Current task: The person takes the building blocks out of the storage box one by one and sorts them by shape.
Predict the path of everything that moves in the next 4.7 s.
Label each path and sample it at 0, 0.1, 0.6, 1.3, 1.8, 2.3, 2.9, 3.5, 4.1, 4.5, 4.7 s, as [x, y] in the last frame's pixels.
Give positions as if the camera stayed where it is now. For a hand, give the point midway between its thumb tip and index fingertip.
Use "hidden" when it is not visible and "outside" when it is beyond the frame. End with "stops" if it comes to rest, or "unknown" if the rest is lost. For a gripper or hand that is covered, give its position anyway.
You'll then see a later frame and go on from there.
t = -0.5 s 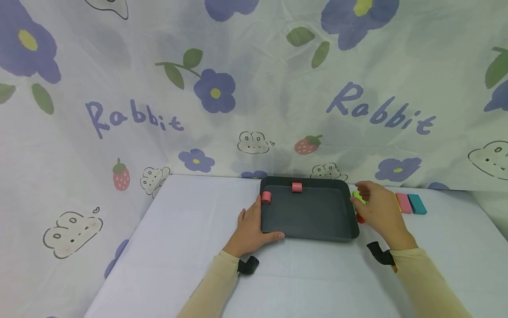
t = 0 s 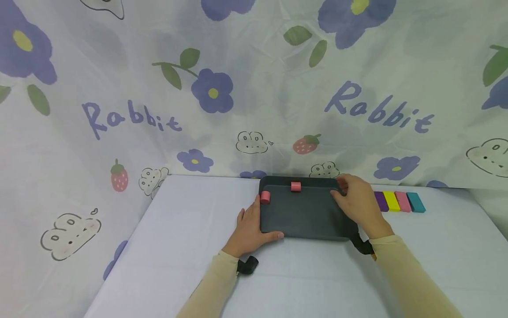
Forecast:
pink cylinder block: [296, 186] [296, 186] [296, 186] [296, 186] [295, 186] [292, 187] [292, 189] [297, 185] [303, 184] [309, 185] [312, 187]
right hand: [328, 186] [324, 185] [307, 180] [295, 183] [288, 186] [285, 188] [284, 190] [288, 185] [294, 185] [300, 186] [303, 188]

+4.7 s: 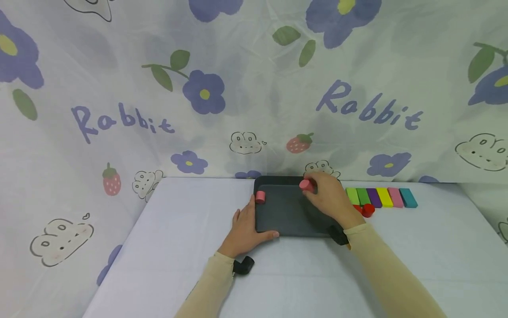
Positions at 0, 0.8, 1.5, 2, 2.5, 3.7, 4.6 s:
pink cylinder block: [306, 185] [325, 189] [347, 199] [359, 206] [373, 207] [384, 207] [382, 211]
right hand: [296, 187] [316, 192] [338, 200] [351, 206] [365, 207] [377, 209] [376, 215]

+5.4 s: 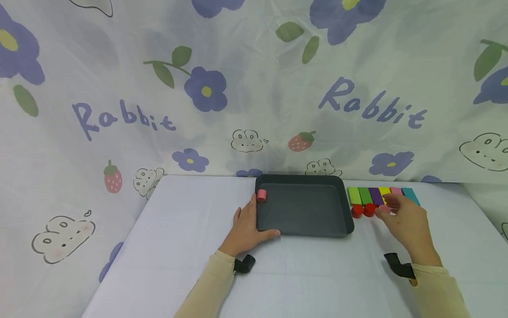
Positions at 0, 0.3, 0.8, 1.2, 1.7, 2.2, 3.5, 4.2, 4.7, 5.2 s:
right hand: [375, 205] [367, 204] [350, 202] [333, 198] [312, 194] [290, 187] [261, 184] [253, 187] [251, 187] [253, 195]

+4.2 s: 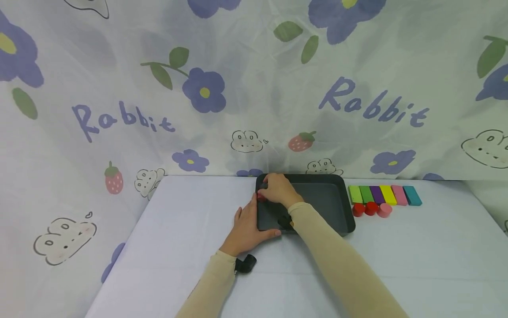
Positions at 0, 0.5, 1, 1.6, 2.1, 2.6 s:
right hand: [254, 187] [251, 188] [253, 196] [255, 198] [259, 192] unknown

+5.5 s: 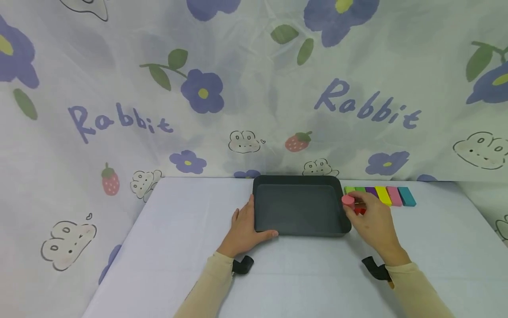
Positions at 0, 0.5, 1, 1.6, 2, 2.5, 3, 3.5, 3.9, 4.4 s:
pink cylinder block: [348, 201] [367, 194] [377, 198] [389, 200] [395, 199] [396, 203] [394, 206] [394, 208] [393, 209] hidden
right hand: [341, 202] [361, 195] [370, 199] [383, 198] [389, 198] [391, 203] [389, 207] stops

